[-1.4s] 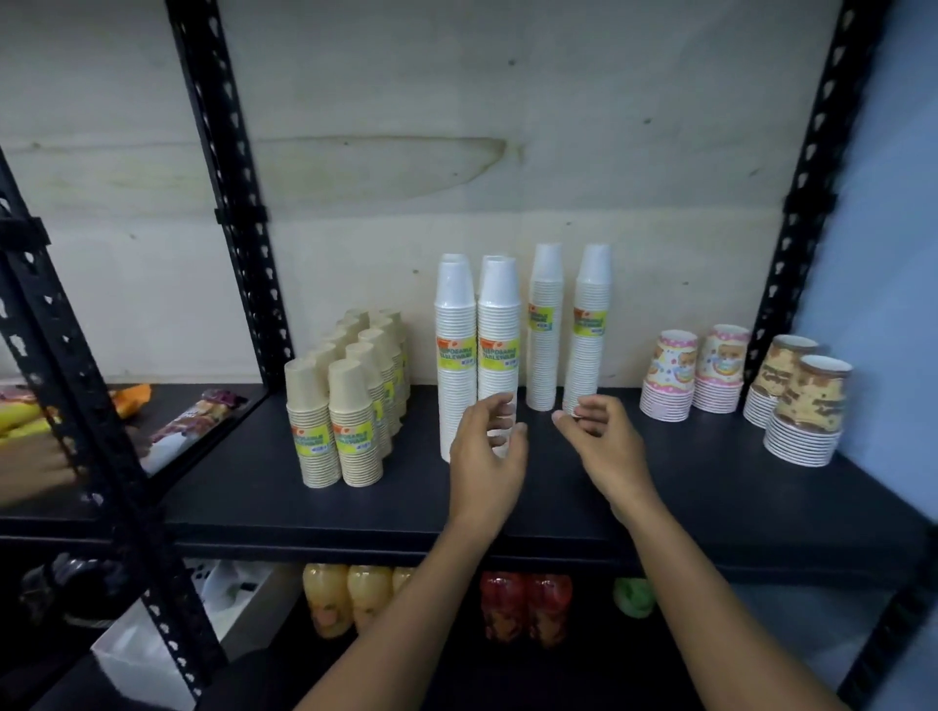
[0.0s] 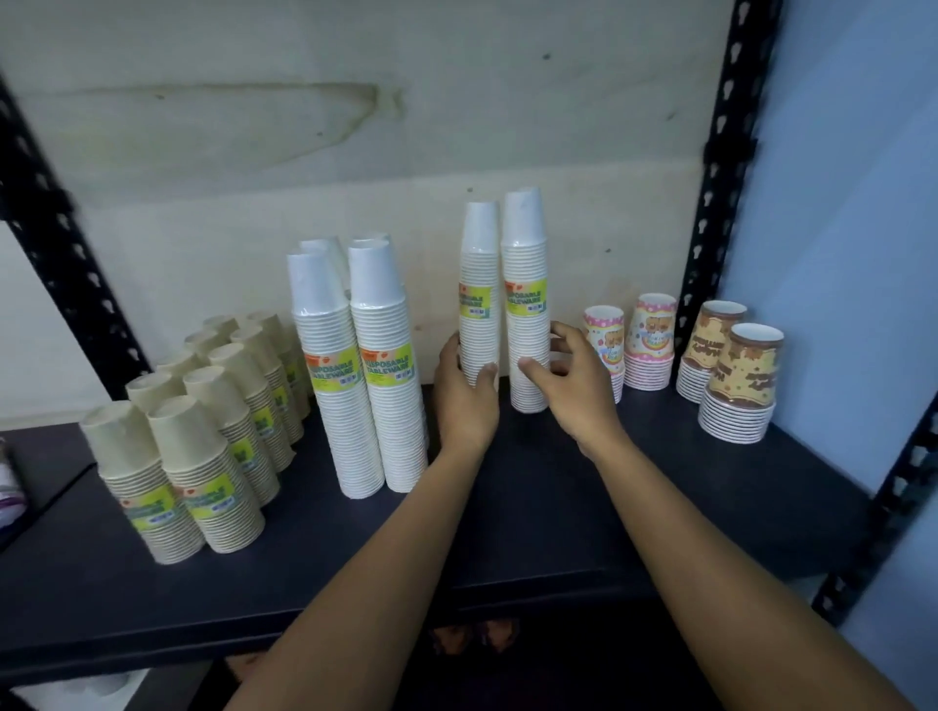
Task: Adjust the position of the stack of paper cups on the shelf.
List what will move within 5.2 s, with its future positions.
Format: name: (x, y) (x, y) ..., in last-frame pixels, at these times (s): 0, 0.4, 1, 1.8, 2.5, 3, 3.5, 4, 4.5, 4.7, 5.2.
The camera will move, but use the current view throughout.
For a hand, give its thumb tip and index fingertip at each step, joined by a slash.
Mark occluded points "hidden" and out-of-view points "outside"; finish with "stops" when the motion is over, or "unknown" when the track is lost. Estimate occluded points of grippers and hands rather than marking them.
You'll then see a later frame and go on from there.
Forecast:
tall stack of white cups: (479, 301) (470, 349) (302, 426) (327, 405) (334, 399) (337, 399) (335, 399) (325, 405) stops
tall stack of white cups: (526, 301) (531, 310) (395, 406) (394, 400) (390, 394) (394, 396) (388, 399) stops
stack of pink cartoon cups: (604, 346) (604, 346) (604, 346) (604, 346) (604, 346) (604, 346) (604, 346) (604, 346) (604, 346) (600, 356) (587, 357)
left hand: (490, 364)/(465, 331) (492, 420)/(462, 378) (345, 494)/(289, 460) (343, 523)/(318, 464) (349, 515)/(327, 456) (343, 515)/(324, 452) (350, 513)/(289, 453) (524, 484)/(523, 448) (608, 376)/(564, 330) (613, 378)/(562, 333) (602, 373)/(567, 339)
right hand: (521, 360)/(543, 326) (518, 382)/(543, 341) (396, 480)/(420, 421) (397, 509)/(423, 455) (391, 505)/(416, 453) (387, 516)/(414, 452) (378, 522)/(421, 445) (595, 444)/(602, 416) (651, 335)/(665, 297) (657, 322)/(666, 285) (634, 329)/(645, 308)

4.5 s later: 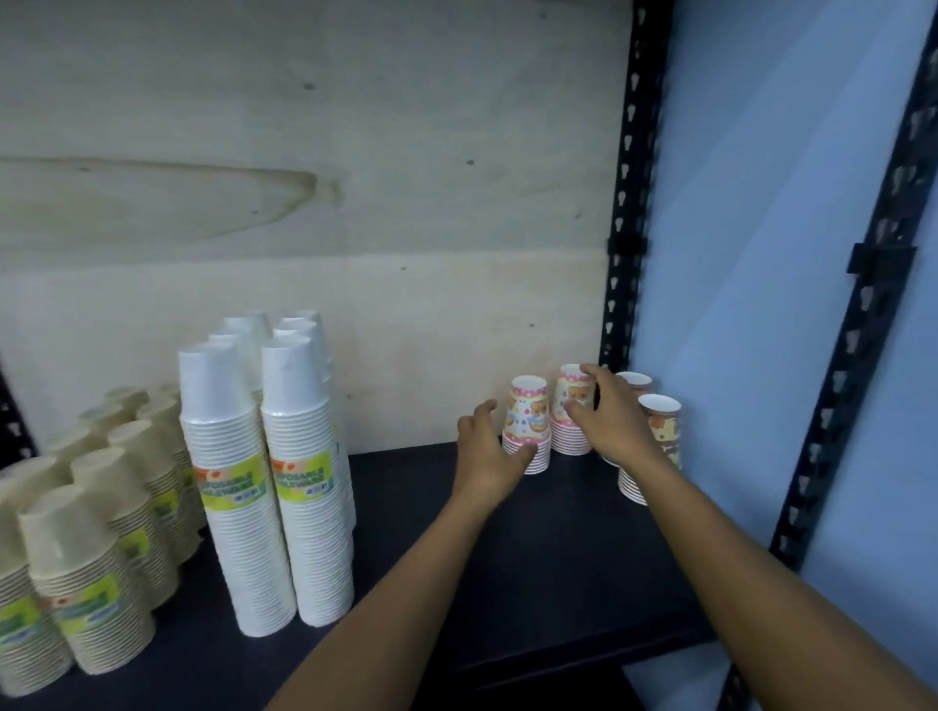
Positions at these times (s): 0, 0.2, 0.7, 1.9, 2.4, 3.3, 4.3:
stack of pink cartoon cups: (528, 422) (528, 423) (516, 425) (449, 463) (442, 471) (440, 471) hidden
stack of pink cartoon cups: (573, 408) (573, 408) (564, 411) (506, 459) (505, 467) (499, 466) (503, 449)
left hand: (534, 444)/(493, 399) (540, 446)/(492, 401) (529, 441)/(496, 407) (465, 510)/(419, 465) (462, 523)/(422, 472) (466, 523)/(428, 478) (515, 453)/(462, 388)
right hand: (571, 405)/(581, 369) (577, 392)/(583, 357) (557, 398)/(566, 378) (493, 495)/(522, 435) (506, 510)/(522, 450) (497, 506)/(520, 464) (596, 469)/(609, 449)

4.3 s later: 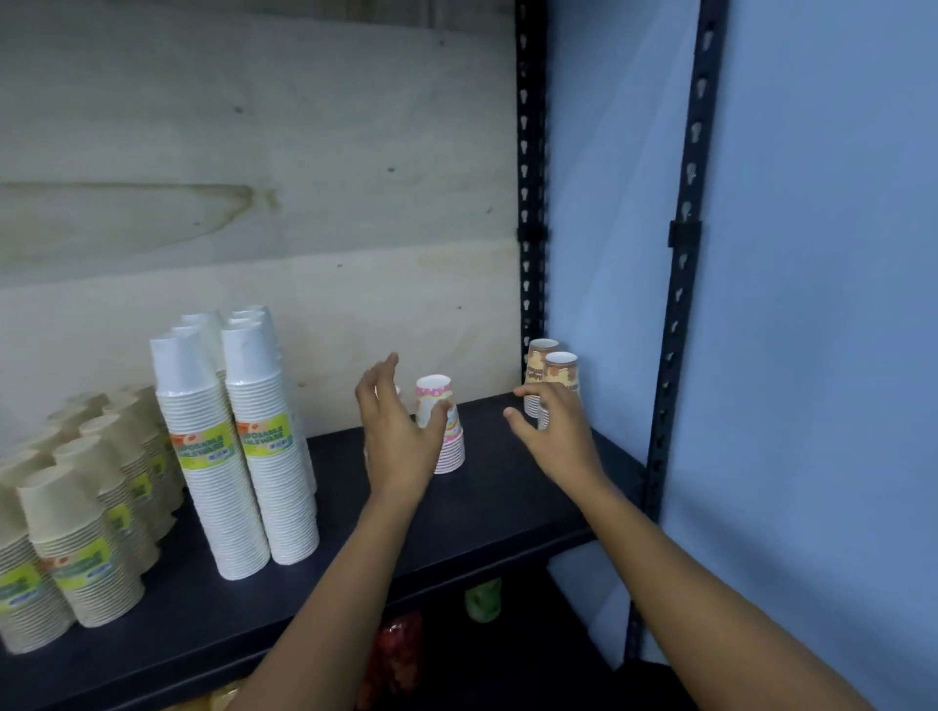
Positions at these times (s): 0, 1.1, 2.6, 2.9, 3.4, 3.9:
stack of brown birthday cups: (538, 369) (539, 374) (389, 451) (395, 462) stops
stack of brown birthday cups: (560, 381) (567, 394) (459, 444) (454, 449) stops
left hand: (440, 404)/(393, 357) (549, 391)/(537, 364) (418, 468)/(370, 438) (423, 479)/(372, 446) (412, 502)/(374, 447) (418, 498)/(370, 441)
right hand: (507, 412)/(517, 396) (564, 413)/(581, 388) (459, 467)/(472, 424) (458, 472)/(469, 430) (451, 484)/(465, 434) (447, 481)/(472, 420)

